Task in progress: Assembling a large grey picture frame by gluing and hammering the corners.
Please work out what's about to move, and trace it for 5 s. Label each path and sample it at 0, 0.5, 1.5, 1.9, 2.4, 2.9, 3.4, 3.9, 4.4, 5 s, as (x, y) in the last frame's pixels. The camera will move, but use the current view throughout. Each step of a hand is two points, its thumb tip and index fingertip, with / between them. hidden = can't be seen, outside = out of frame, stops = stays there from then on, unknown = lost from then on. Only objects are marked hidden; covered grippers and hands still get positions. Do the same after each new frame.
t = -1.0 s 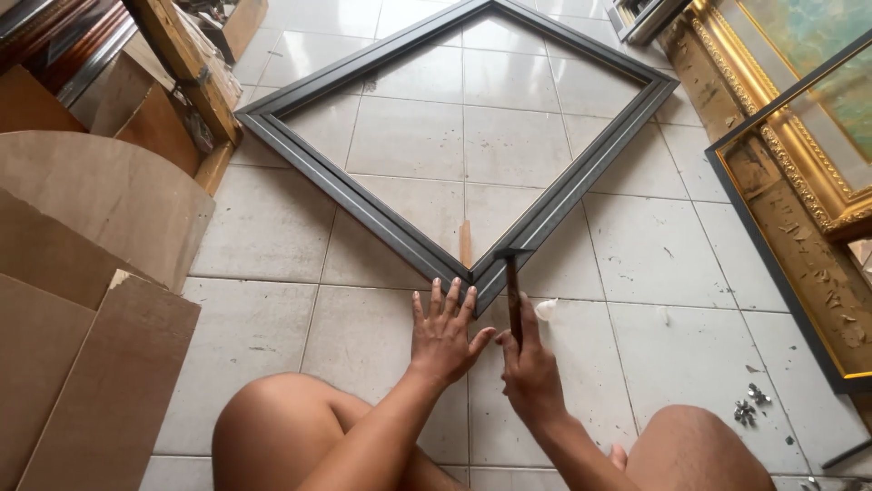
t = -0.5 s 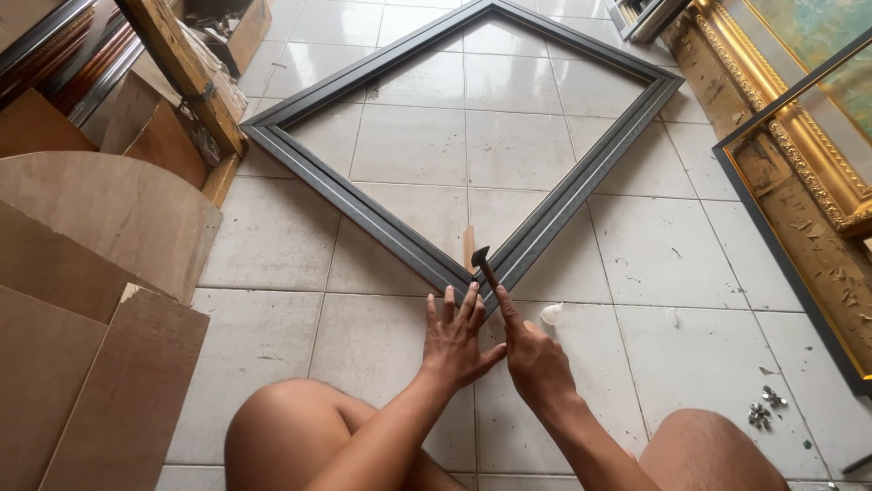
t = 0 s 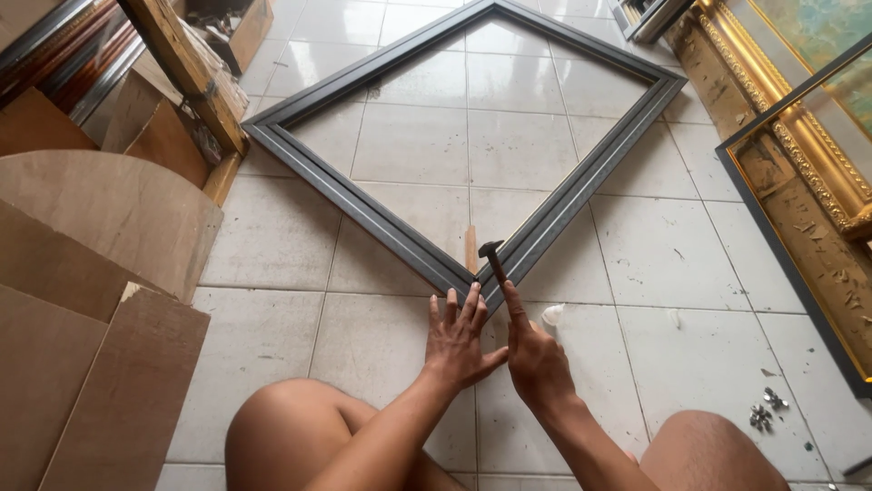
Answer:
hammer with wooden handle: (505, 286) (502, 291) (496, 302) (494, 301) (501, 288) (499, 289) (499, 289) (498, 295) (529, 320) (527, 418)
left hand: (508, 348)/(477, 298) (502, 346)/(475, 299) (500, 344)/(472, 297) (499, 345)/(472, 298) (502, 344)/(476, 302) (501, 346)/(476, 302) (497, 341)/(473, 297) (497, 341)/(472, 297) (490, 340)/(473, 300) (456, 306)/(452, 300)
right hand: (510, 324)/(511, 281) (507, 328)/(509, 284) (504, 341)/(499, 296) (501, 339)/(499, 295) (507, 332)/(501, 286) (504, 332)/(496, 284) (503, 322)/(507, 280) (502, 334)/(504, 289) (525, 335)/(523, 356) (545, 333)/(581, 293)

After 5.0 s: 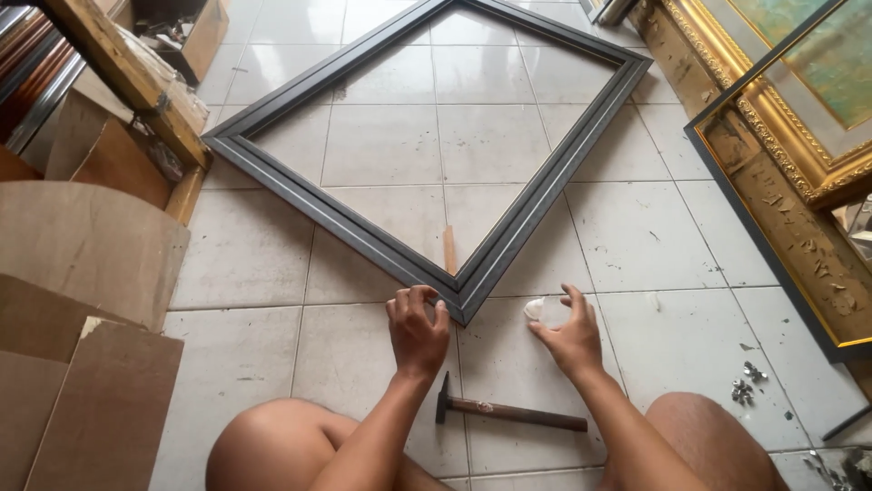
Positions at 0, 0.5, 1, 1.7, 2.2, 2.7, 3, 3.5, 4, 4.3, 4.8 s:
large grey picture frame: (433, 140) (433, 140) (433, 140) (456, 143) (450, 145) (454, 141) (446, 145) (447, 147) (462, 127) (494, 80) outside
small white glue bottle: (534, 310) (679, 307) (762, 367) (739, 356) (739, 356) (739, 356) (739, 356) (739, 356) (739, 356) hidden hidden
small wooden block: (450, 251) (450, 251) (450, 251) (463, 241) (466, 235) (416, 393) (415, 392) hidden hidden hidden hidden
left hand: (440, 305)/(435, 299) (564, 339)/(569, 327) (778, 426)/(750, 414) (478, 251)/(454, 248) (489, 223)/(469, 226) (418, 407)/(386, 394) (507, 279)/(483, 269) (545, 261)/(502, 234) (586, 208)/(535, 194) (650, 98)/(572, 106) outside
right hand: (531, 327)/(565, 285) (659, 318)/(667, 303) (743, 385)/(769, 358) (516, 262)/(510, 285) (499, 272)/(499, 298) (522, 277)/(515, 300) (554, 267)/(549, 283) (547, 245)/(533, 260) (576, 189)/(555, 205) (662, 92)/(620, 93) outside

